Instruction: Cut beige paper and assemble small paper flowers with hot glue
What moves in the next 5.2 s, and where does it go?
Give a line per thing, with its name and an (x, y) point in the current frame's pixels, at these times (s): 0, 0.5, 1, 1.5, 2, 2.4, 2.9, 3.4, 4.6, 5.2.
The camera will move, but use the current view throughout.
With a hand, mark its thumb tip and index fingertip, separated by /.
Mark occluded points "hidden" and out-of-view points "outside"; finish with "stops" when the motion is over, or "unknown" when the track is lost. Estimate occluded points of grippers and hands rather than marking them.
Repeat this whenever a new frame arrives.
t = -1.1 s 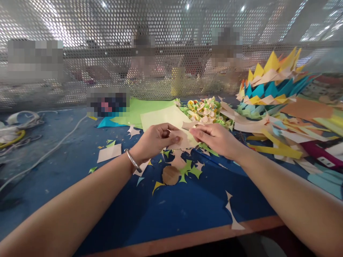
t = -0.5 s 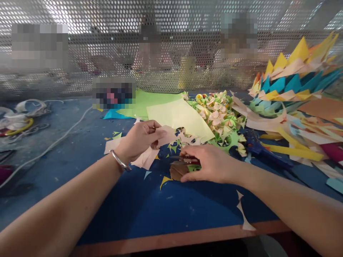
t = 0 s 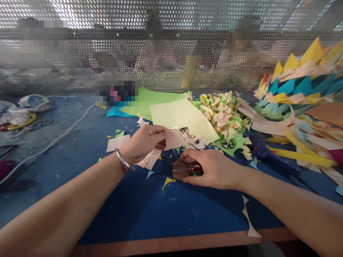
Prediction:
beige paper piece: (173, 139) (173, 148) (177, 147) (181, 147) (184, 149) (184, 149) (192, 145) (195, 143) (194, 143) (194, 147)
brown cardboard circle template: (181, 170) (182, 151) (184, 146) (186, 143) (188, 144) (186, 144) (184, 141) (186, 140) (184, 141) (185, 143)
small red-handled scissors: (193, 166) (199, 152) (200, 150) (205, 144) (205, 143) (203, 139) (200, 134) (200, 138) stops
left hand: (172, 135)/(176, 138) (179, 140)/(182, 147) (186, 150)/(192, 148) (188, 152)/(192, 145) (193, 149)/(187, 148) (191, 148)/(187, 148) (190, 144)/(188, 142) (190, 145)/(189, 143) (190, 145)/(188, 147) (191, 146)/(189, 150)
right hand: (185, 181)/(181, 162) (187, 165)/(186, 145) (188, 161)/(187, 141) (192, 152)/(191, 137) (194, 146)/(197, 147) (193, 147)/(197, 147) (201, 136)/(202, 148) (199, 135)/(211, 151) stops

